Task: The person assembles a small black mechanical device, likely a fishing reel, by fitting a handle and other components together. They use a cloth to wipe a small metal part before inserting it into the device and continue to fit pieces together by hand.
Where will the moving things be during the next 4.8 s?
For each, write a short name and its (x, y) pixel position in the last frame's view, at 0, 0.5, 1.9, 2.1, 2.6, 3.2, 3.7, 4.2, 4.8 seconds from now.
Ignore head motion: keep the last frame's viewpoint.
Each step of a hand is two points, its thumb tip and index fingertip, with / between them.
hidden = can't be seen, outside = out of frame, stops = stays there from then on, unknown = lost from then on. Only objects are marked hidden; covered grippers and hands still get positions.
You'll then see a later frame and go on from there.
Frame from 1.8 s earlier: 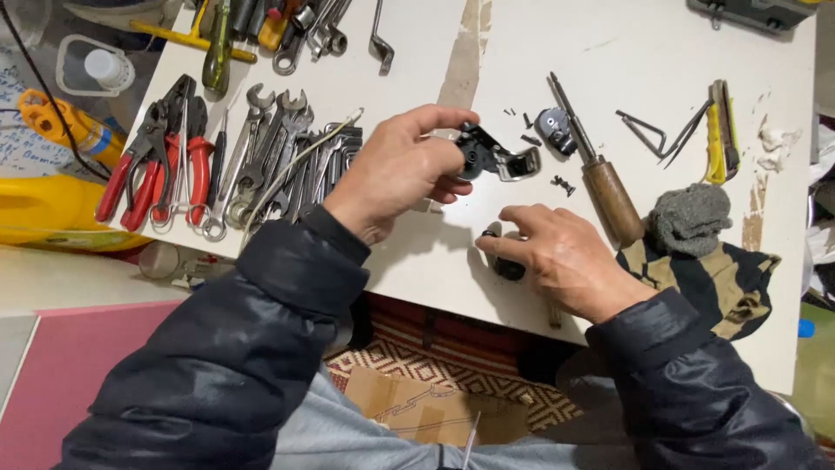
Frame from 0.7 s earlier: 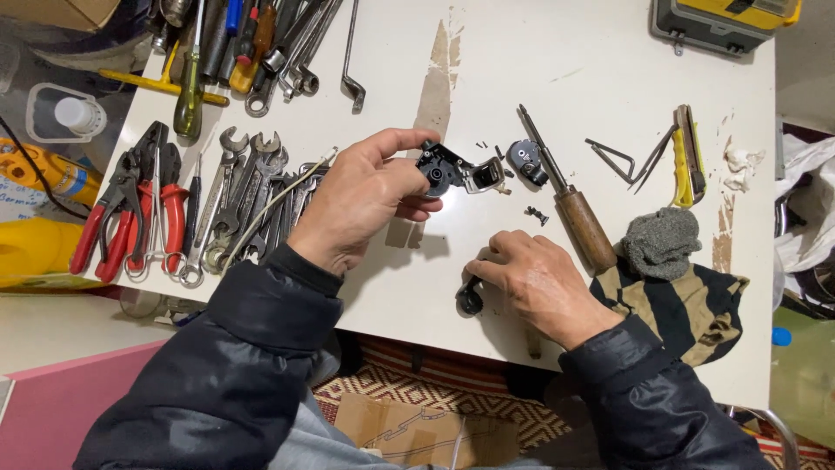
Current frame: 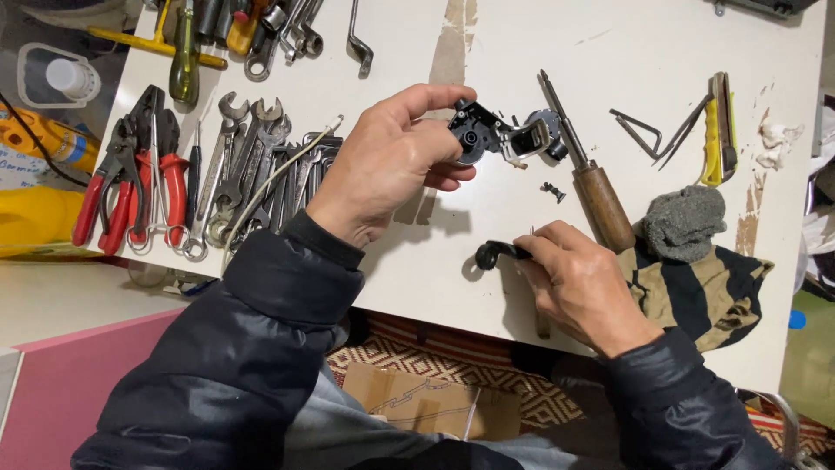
black and silver shifter body: (493, 133) (505, 140) (518, 141) (517, 136) (519, 136) (521, 139) (525, 140) (522, 140) (530, 145)
black plastic lever with ring: (502, 251) (511, 247) (528, 247) (521, 249) (532, 230) (539, 222) (543, 209) (545, 206) (576, 180)
left hand: (454, 146)/(478, 99) (472, 153)/(485, 105) (487, 156)/(504, 106) (484, 151)/(502, 104) (489, 149)/(504, 102) (492, 150)/(508, 108) (495, 156)/(509, 109) (497, 156)/(510, 109) (508, 162)/(519, 115)
right hand: (521, 259)/(517, 238) (526, 268)/(528, 245) (545, 264)/(548, 242) (527, 276)/(534, 261) (535, 271)/(542, 262) (550, 260)/(554, 256) (559, 248)/(559, 236) (560, 246)/(562, 233) (574, 224)/(594, 209)

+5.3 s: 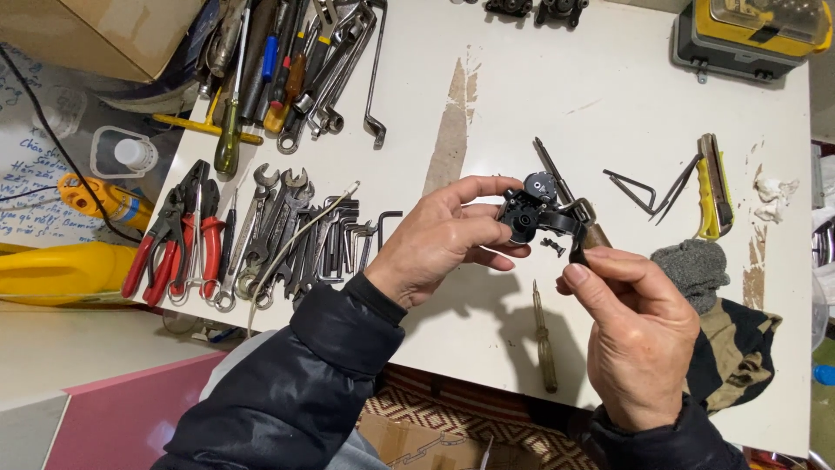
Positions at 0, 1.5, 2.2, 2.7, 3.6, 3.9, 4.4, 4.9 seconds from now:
black and silver shifter body: (532, 215) (555, 212) (554, 213) (545, 221) (572, 247) (560, 275) (555, 293) (533, 277)
black plastic lever with ring: (569, 230) (558, 252) (555, 264) (545, 270) (592, 278) (592, 273) (592, 265) (591, 258)
left hand: (509, 233)/(524, 188) (527, 220)/(543, 191) (532, 233)/(544, 193) (531, 235)/(541, 201) (550, 258)/(572, 225) (553, 264)/(581, 233) (551, 243)/(575, 249) (539, 249)/(540, 238)
right hand: (572, 271)/(588, 259) (551, 269)/(567, 268) (548, 270)/(564, 251) (539, 281)/(545, 255) (561, 272)/(593, 239) (571, 280)/(604, 263) (572, 295)/(588, 280) (552, 286)/(571, 250)

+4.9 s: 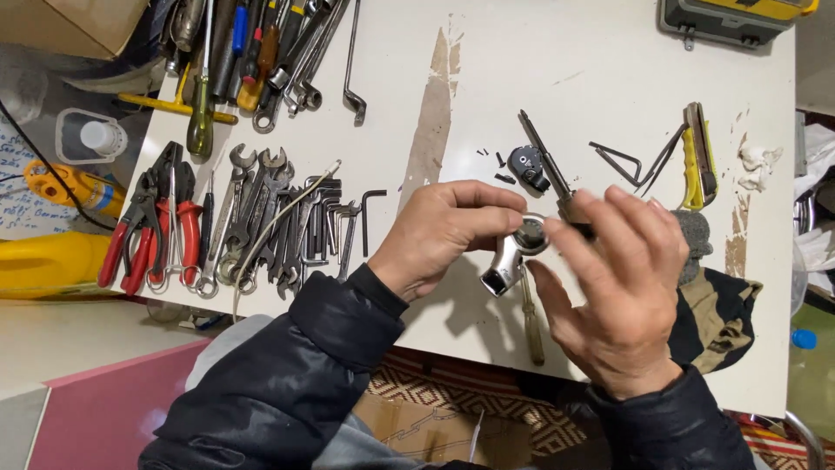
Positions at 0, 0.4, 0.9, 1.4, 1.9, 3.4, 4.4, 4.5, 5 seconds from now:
black and silver shifter body: (517, 248) (522, 241) (525, 240) (527, 243) (529, 255) (537, 248) (539, 228) (544, 231) (543, 237)
black plastic lever with ring: (574, 227) (572, 222) (573, 219) (579, 226) (578, 238) (545, 277) (509, 271) (512, 275) (517, 280)
left hand: (522, 220)/(523, 208) (517, 219)/(520, 183) (516, 221)/(519, 182) (520, 229)/(523, 185) (523, 237)/(544, 210) (531, 228)/(547, 216) (514, 236)/(529, 205) (516, 242)/(533, 211) (516, 249)/(529, 225)
right hand: (535, 257)/(553, 219) (532, 272)/(580, 190) (554, 261)/(582, 194) (551, 256)/(569, 198) (569, 253)/(555, 225) (544, 270)/(562, 240) (536, 257)/(561, 199) (532, 255)/(557, 205) (531, 257)/(555, 208)

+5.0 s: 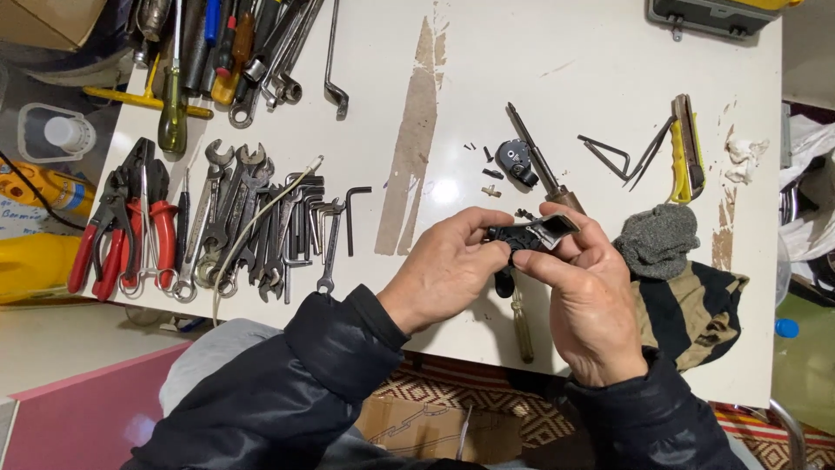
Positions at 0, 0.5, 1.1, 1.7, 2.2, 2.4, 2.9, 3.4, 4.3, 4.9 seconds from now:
black and silver shifter body: (530, 236) (530, 238) (527, 240) (528, 242) (487, 208) (478, 195) (447, 172) (447, 173) (463, 187) (463, 185)
black plastic lever with ring: (504, 281) (502, 281) (501, 285) (502, 288) (473, 257) (467, 248) (442, 225) (441, 224) (449, 239) (450, 238)
left hand: (503, 249)/(516, 224) (502, 249)/(515, 223) (499, 256)/(513, 223) (503, 251)/(514, 226) (470, 211)/(473, 187) (461, 197)/(468, 179) (428, 179)/(430, 160) (427, 179)/(428, 155) (444, 197)/(446, 174) (440, 194)/(444, 169)
right hand: (518, 257)/(542, 206) (518, 258)/(541, 208) (516, 261)/(537, 213) (515, 261)/(538, 216) (516, 257)/(531, 202) (541, 223)/(549, 195) (539, 191)/(546, 174) (544, 190)/(552, 172) (519, 189)/(509, 188) (534, 220)/(529, 205)

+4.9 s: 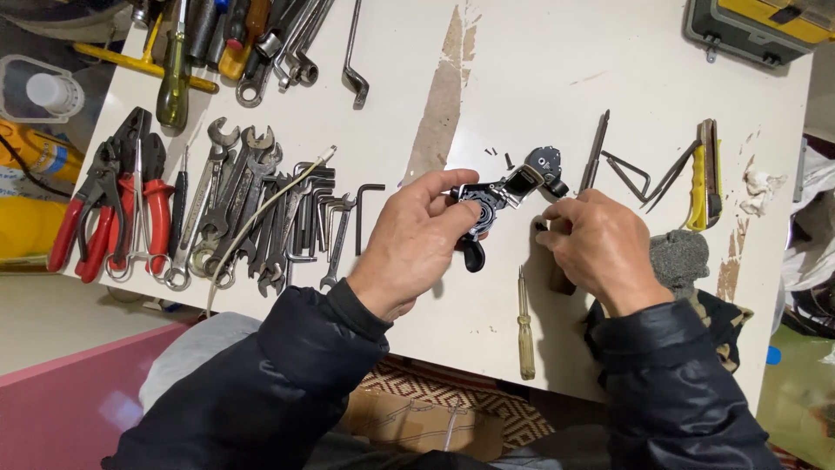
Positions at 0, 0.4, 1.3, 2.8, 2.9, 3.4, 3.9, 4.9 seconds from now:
black and silver shifter body: (492, 200) (497, 202) (470, 221) (482, 183) (479, 182) (463, 177) (464, 179) (468, 183)
black plastic lever with ring: (472, 255) (473, 256) (453, 263) (453, 213) (449, 213) (438, 210) (440, 213) (445, 217)
small black bolt: (541, 226) (539, 227) (559, 217) (609, 237) (605, 237) (595, 235) (593, 234) (617, 268)
left hand: (469, 209)/(471, 179) (476, 210)/(476, 181) (456, 220)/(455, 206) (469, 175)/(461, 153) (464, 176)/(456, 157) (449, 171)/(451, 158) (448, 174)/(448, 160) (596, 266)/(611, 254)
right hand: (551, 235)/(547, 219) (547, 230)/(545, 223) (557, 230)/(556, 216) (606, 242)/(608, 234) (601, 242)/(602, 236) (592, 240)/(597, 231) (588, 242)/(595, 233) (614, 274)/(621, 270)

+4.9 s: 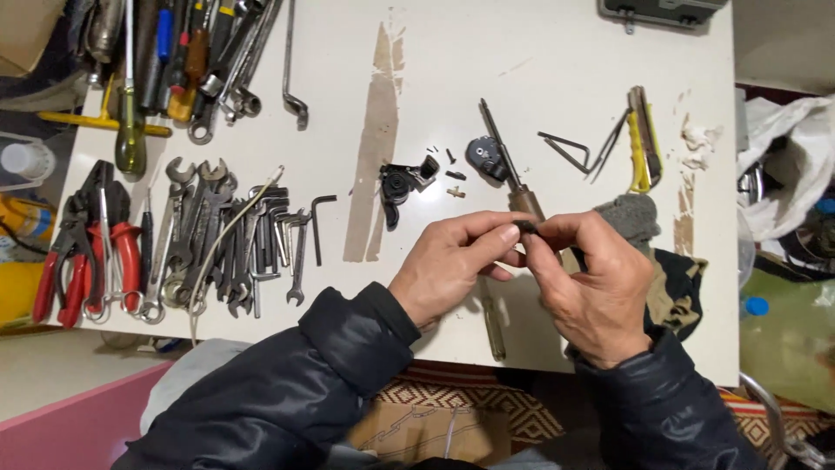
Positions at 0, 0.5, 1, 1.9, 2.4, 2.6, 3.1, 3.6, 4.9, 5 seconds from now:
small black bolt: (524, 227) (542, 241) (542, 253) (547, 233) hidden hidden hidden (562, 248) hidden hidden
grey cloth: (629, 218) (629, 218) (629, 218) (602, 248) (562, 256) (583, 261) (565, 241) (575, 251) (548, 227) (547, 245)
left hand: (514, 231)/(534, 219) (539, 241)/(560, 237) (545, 258)/(557, 258) (543, 240)/(548, 237) (548, 256)/(556, 253) (565, 266)/(573, 260) (552, 246)/(555, 242) (555, 253)/(559, 249) (552, 264)/(558, 271) (555, 270)/(564, 277)
right hand: (533, 235)/(541, 231) (543, 251)/(554, 256) (654, 298)/(660, 289) (646, 243)/(639, 233) (570, 256)/(576, 242) (597, 253)/(599, 245) (573, 263)/(573, 230) (586, 258)/(586, 247) stops

